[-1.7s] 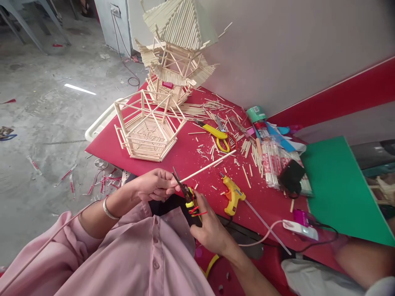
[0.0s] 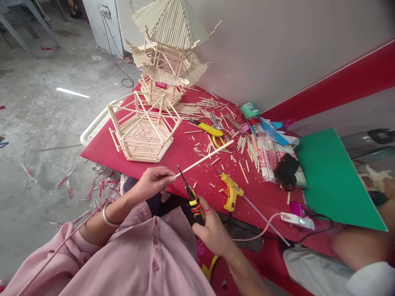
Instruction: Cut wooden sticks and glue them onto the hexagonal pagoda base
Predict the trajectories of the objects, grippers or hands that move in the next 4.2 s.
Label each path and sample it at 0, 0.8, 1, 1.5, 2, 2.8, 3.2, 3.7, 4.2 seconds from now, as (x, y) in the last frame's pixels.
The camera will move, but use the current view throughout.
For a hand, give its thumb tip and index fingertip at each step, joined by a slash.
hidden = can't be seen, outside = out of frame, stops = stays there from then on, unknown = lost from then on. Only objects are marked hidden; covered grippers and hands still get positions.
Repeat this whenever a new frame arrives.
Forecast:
yellow and black snips: (194, 202) (212, 182) (196, 201) (190, 201) (187, 201) (192, 192) (183, 203) (182, 198) (178, 198)
long wooden stick: (199, 162) (167, 170) (171, 170) (171, 172) (173, 172) (162, 173) (156, 172) stops
left hand: (179, 179)/(175, 181) (172, 178)/(173, 179) (173, 174)/(176, 172) (171, 175)/(175, 172) (171, 174)/(172, 179) (157, 174)/(162, 175) (153, 171)/(156, 173) (150, 171)/(152, 174) (149, 171)/(152, 174)
right hand: (196, 223)/(189, 202) (218, 201)/(219, 178) (201, 228)/(192, 207) (193, 220)/(186, 205) (190, 229)/(181, 208) (199, 209)/(196, 193) (188, 225)/(181, 214) (183, 222)/(175, 206) (181, 219)/(172, 206)

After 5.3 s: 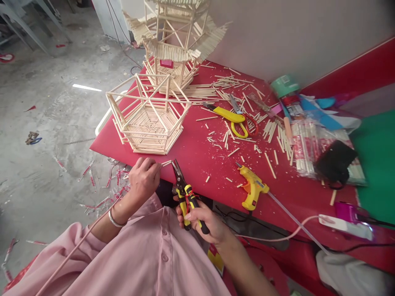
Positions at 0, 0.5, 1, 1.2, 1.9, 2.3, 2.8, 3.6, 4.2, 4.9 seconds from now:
yellow and black snips: (185, 193) (202, 187) (206, 166) stops
short wooden stick piece: (167, 163) (167, 163) (179, 171) (177, 170) (170, 168) (169, 170) stops
left hand: (158, 166)/(161, 168) (157, 167)/(161, 170) (157, 167)/(161, 171) (159, 169)/(162, 173) (159, 171)/(162, 179) stops
right hand: (187, 217)/(178, 200) (197, 202)/(205, 185) (183, 173)/(184, 169) (175, 170)/(173, 168) (173, 169)/(166, 166) (172, 168)/(170, 161) (172, 168)/(178, 153) (172, 169)/(174, 158) stops

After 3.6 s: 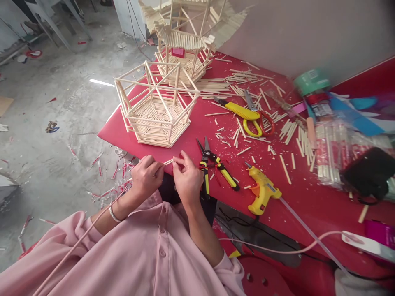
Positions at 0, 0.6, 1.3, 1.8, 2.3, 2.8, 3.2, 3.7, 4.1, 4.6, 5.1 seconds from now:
yellow and black snips: (212, 163) (212, 163) (212, 163) (212, 163) (212, 163) (212, 163) (212, 163) (212, 163) (212, 163) (209, 162) (243, 166)
long wooden stick: (165, 164) (165, 163) (166, 163) (166, 162) (166, 163) (166, 163) (165, 164) (165, 163) (163, 158) (171, 155) (179, 152)
short wooden stick piece: (170, 161) (170, 161) (170, 160) (171, 161) (170, 160) (170, 160) (168, 162) (169, 162) (177, 148) stops
left hand: (161, 163)/(162, 169) (162, 164)/(163, 168) (163, 163)/(163, 170) (163, 162)/(163, 169) (162, 162)/(163, 168) (162, 163)/(162, 171) (162, 164)/(163, 171) (161, 164)/(163, 169) (157, 160)/(159, 164) (167, 155)/(169, 158) (174, 153)/(175, 156)
right hand: (175, 162)/(178, 151) (174, 161)/(179, 150) (174, 160)/(178, 151) (176, 162)/(174, 158) (177, 161)/(175, 158) (169, 169)/(169, 159) (171, 169)/(171, 159) (170, 168)/(171, 158) (170, 165)/(173, 156) (196, 185)/(224, 165) (224, 189)/(239, 166)

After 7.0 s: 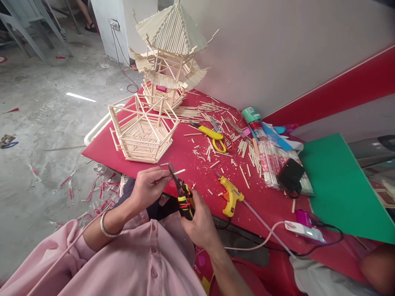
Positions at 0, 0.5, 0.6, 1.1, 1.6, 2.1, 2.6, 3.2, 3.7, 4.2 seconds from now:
yellow and black snips: (183, 196) (184, 201) (184, 200) (185, 214) (190, 193) (195, 176) (199, 177) stops
long wooden stick: (175, 173) (176, 180) (175, 180) (171, 180) (155, 175) (155, 172) (156, 171) (160, 165) (158, 178) (158, 178)
short wooden stick piece: hidden hidden hidden hidden (167, 165) (167, 165) (167, 166) (170, 165) (169, 171) (146, 158)
left hand: (171, 175)/(173, 179) (176, 182)/(164, 193) (176, 181)/(165, 193) (170, 178)/(167, 186) (153, 175)/(156, 175) (151, 174)/(153, 176) (151, 172)/(154, 175) (159, 166)/(160, 169) (149, 167)/(151, 170) (147, 180)/(144, 185)
right hand: (183, 213)/(183, 192) (185, 217)/(186, 191) (185, 218)/(185, 192) (189, 246)/(173, 222) (197, 209)/(196, 191) (187, 179)/(196, 168) (167, 170)/(168, 161) (172, 168)/(172, 167) (173, 174)/(171, 174) (152, 161)/(156, 162)

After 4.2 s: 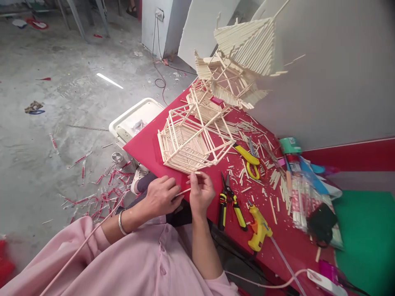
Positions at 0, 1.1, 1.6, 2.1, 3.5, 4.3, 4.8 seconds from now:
yellow and black snips: (228, 200) (228, 200) (228, 200) (228, 200) (246, 218) (218, 212) (225, 199)
short wooden stick piece: (196, 173) (195, 170) (194, 170) (194, 171) (236, 192) (243, 196) (209, 188)
left hand: (183, 190)/(177, 194) (184, 169)/(184, 177) (187, 169)/(187, 175) (186, 170)/(190, 173) (225, 190)/(215, 187) (221, 195)/(213, 204) (205, 185)/(197, 183)
right hand: (193, 173)/(193, 174) (193, 172)/(192, 171) (192, 173)/(193, 171) (192, 174)/(192, 173) (250, 245)/(222, 219) (218, 232)/(226, 203) (216, 196)/(222, 188)

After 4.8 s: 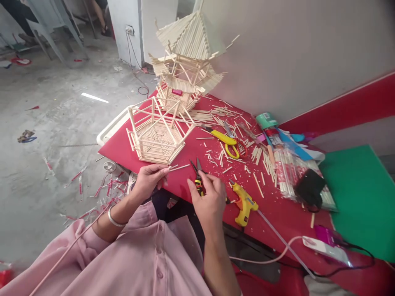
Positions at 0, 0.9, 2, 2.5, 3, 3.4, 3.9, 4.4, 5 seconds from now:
yellow and black snips: (199, 180) (198, 177) (198, 177) (202, 179) (208, 182) (208, 196) (197, 191) (199, 197) (193, 206)
short wooden stick piece: (168, 169) (167, 162) (174, 177) (183, 170) (189, 164) (192, 165) (190, 165) (193, 165) (188, 185)
left hand: (172, 169)/(170, 171) (166, 165)/(168, 163) (173, 175)/(177, 180) (187, 172)/(184, 175) (194, 170)/(186, 171) (196, 168)/(188, 169) (191, 172)/(189, 178) (195, 176)/(189, 186) (188, 183)/(184, 193)
right hand: (190, 179)/(197, 171) (169, 160)/(172, 162) (175, 179)/(174, 181) (193, 191)/(211, 176) (204, 191)/(210, 181) (202, 218)/(194, 190) (197, 208)/(204, 182) (196, 213)/(198, 194) (193, 223)/(193, 205)

